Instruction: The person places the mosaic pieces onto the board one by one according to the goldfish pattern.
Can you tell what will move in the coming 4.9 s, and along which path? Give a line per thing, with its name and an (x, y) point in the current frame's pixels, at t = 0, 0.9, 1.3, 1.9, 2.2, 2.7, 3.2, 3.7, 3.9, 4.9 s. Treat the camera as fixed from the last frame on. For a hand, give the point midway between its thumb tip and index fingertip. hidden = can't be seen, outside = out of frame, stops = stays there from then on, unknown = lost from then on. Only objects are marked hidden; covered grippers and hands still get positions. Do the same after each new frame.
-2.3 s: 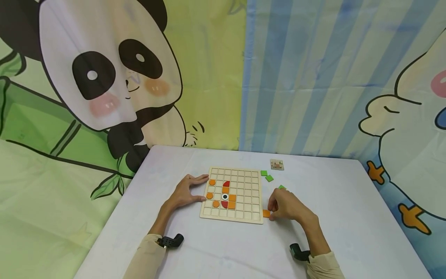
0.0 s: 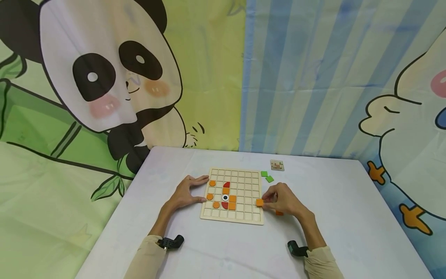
orange square tile: (259, 202) (253, 196) (248, 194) (242, 192) (238, 191) (235, 192) stops
right hand: (261, 205) (254, 199) (249, 196) (242, 194) (238, 193) (235, 193) (234, 193) (242, 193) (246, 192) (274, 194)

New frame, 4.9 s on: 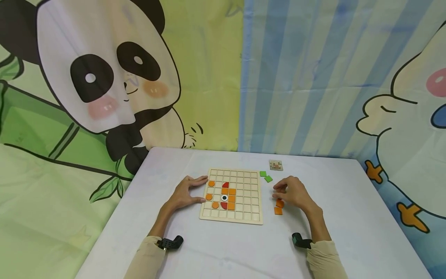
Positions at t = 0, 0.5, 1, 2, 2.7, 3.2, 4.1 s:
orange square tile: (286, 194) (286, 194) (286, 194) (286, 195) (286, 194) (283, 195) (270, 196)
right hand: (273, 194) (283, 196) (288, 198) (287, 199) (288, 198) (284, 198) (271, 199)

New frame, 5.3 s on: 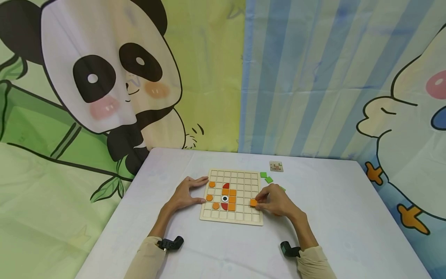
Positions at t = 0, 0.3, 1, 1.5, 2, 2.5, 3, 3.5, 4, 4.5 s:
orange square tile: (254, 202) (250, 202) (244, 204) (241, 207) stops
right hand: (254, 206) (251, 205) (244, 207) (241, 209) (240, 211) (240, 211) (240, 211) (249, 206) (262, 204) (271, 207)

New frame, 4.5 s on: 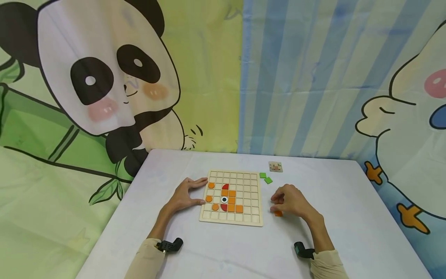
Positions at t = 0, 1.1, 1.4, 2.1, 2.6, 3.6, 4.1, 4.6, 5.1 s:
orange square tile: (278, 213) (278, 213) (278, 212) (276, 213) (277, 214) (268, 208) (261, 204) (256, 204) (254, 203)
right hand: (270, 207) (279, 215) (278, 215) (278, 217) (279, 217) (270, 210) (262, 207) (257, 207) (255, 206)

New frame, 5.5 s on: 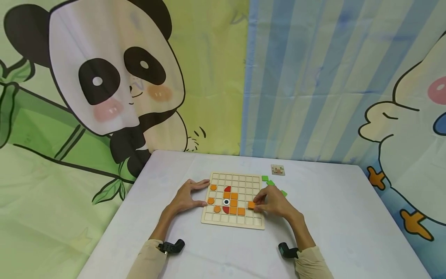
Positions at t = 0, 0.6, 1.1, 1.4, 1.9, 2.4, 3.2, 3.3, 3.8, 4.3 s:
orange square tile: (252, 205) (244, 204) stops
right hand: (252, 208) (244, 206) (242, 206) (243, 206) (263, 202) (279, 206) (279, 212) (280, 212) (279, 214) (276, 212)

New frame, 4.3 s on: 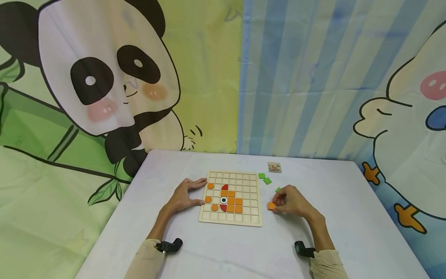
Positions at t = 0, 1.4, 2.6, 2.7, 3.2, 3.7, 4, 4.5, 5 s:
orange square tile: (272, 206) (253, 200) (242, 194) stops
right hand: (273, 209) (253, 203) (242, 197) (241, 196) (240, 196) (243, 195) (252, 194) (266, 195) (276, 199)

